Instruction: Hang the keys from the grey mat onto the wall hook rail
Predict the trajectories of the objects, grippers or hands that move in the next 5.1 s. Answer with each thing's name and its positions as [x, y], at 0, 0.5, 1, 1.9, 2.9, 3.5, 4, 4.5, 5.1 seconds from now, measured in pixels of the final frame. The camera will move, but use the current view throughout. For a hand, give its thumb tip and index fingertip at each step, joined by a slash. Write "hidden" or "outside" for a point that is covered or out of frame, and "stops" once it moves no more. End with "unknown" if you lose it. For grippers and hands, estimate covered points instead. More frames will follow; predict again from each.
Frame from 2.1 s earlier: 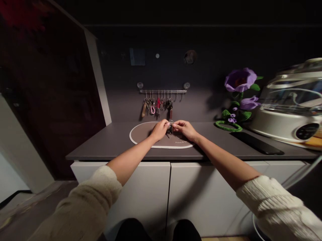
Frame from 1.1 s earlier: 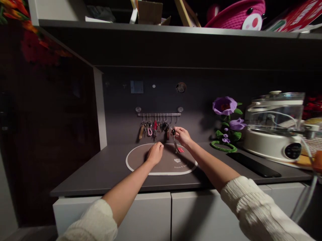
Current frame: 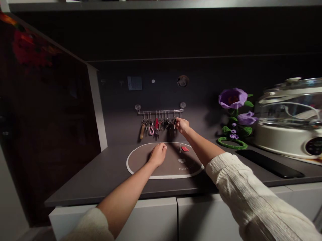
key with red rectangular tag: [185, 149] [185, 149] [185, 149] [181, 147] [179, 148] [181, 141] [181, 125] [181, 121] [183, 124]

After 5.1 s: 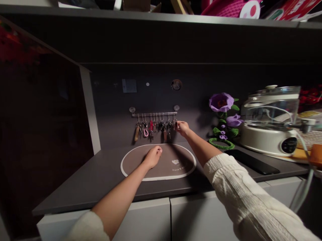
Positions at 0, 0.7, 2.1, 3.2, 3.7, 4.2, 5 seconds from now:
keys with long tan fob: [137, 132] [137, 132] [137, 128] hidden hidden hidden [135, 157]
keys with pink loop strap: [146, 132] [146, 132] [146, 132] [150, 127] [151, 115] [145, 136] [139, 153]
keys with crimson fob: [151, 127] [151, 127] [151, 127] [153, 123] [154, 113] [148, 135] [142, 158]
silver key set: [156, 127] [156, 127] [156, 127] [158, 126] [158, 116] [154, 138] [149, 155]
keys with black fob: [161, 127] [161, 127] [161, 127] [161, 123] hidden hidden [155, 157]
dark-headed key bunch: [170, 128] [170, 128] [170, 128] [164, 123] [163, 114] [167, 127] [173, 152]
key with red rectangular tag: [176, 126] [175, 128] [176, 125] hidden hidden hidden [172, 147]
left hand: [161, 150]/[162, 152] [154, 161]/[140, 137] [145, 131]/[134, 124] [147, 118]/[152, 121] [145, 109]/[153, 108] [142, 128]/[147, 129] [140, 150]/[136, 141]
right hand: [176, 123]/[176, 122] [171, 147]/[177, 130] [169, 126]/[177, 121] [168, 118]/[167, 119] [167, 109]/[164, 108] unknown

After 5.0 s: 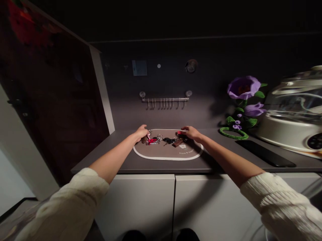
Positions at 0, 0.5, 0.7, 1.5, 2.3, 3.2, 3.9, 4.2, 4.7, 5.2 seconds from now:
keys with long tan fob: [145, 139] hidden hidden hidden hidden hidden [148, 131] [148, 129] stops
left hand: [150, 134]/[147, 126] [151, 133]/[150, 125] [155, 127]/[153, 126] [140, 125]/[141, 141] [146, 120]/[146, 120] [147, 133]/[148, 133] [145, 127]/[148, 128] [144, 126]/[148, 126] [144, 124]/[147, 124] [146, 125]/[149, 124]
right hand: [181, 132]/[181, 131] [178, 141]/[172, 133] [171, 137]/[166, 132] [175, 124]/[176, 139] [155, 121]/[155, 121] [153, 130]/[152, 131] [153, 130]/[152, 130] [154, 130]/[153, 129] [152, 128]/[150, 128] [154, 123]/[153, 124]

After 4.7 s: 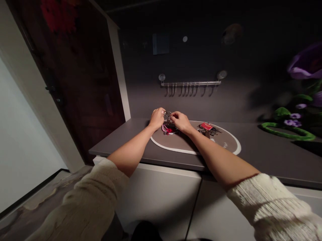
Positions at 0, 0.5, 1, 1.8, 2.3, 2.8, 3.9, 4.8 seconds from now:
keys with long tan fob: [167, 117] [169, 118] [171, 120] [169, 113] [166, 98] [163, 100] hidden [165, 101]
left hand: [162, 112]/[166, 112] [164, 113]/[169, 112] [171, 113]/[172, 115] [166, 108]/[168, 109] [155, 107]/[159, 108] [155, 107]/[158, 108] [155, 109]/[158, 110] [162, 121]/[164, 121]
right hand: [172, 117]/[169, 117] [174, 111]/[173, 113] [174, 110]/[172, 110] [171, 106]/[173, 109] [171, 92]/[170, 92] [170, 91]/[169, 91] unknown

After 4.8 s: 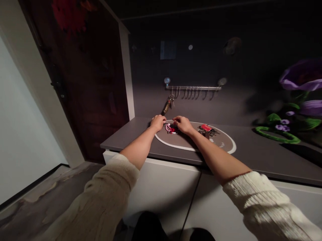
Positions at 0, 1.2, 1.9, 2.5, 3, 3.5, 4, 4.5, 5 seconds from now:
keys with pink loop strap: [168, 127] [169, 124] [171, 124] [179, 119] [180, 103] [177, 100] [177, 103] [177, 105] [178, 106]
left hand: [165, 122]/[167, 122] [168, 112]/[170, 115] [169, 111]/[170, 112] [169, 112]/[170, 115] stops
right hand: [175, 122]/[172, 121] [172, 118]/[169, 117] [173, 113]/[173, 116] [179, 109]/[180, 111] [181, 97]/[180, 97] [178, 94]/[178, 94] [177, 97]/[176, 97] [178, 99]/[178, 99] [180, 103]/[179, 99]

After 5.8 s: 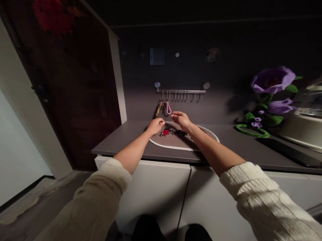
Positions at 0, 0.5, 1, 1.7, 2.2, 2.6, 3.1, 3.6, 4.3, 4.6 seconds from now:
small dark key set: hidden hidden hidden [167, 122] [168, 122] [170, 123] [174, 114] [173, 101] stops
right hand: [173, 117]/[172, 113] [172, 124]/[169, 121] [170, 125]/[167, 123] [170, 122]/[168, 121] [169, 120]/[169, 121] [172, 119]/[171, 120] [175, 110]/[175, 111] [174, 97]/[173, 97] stops

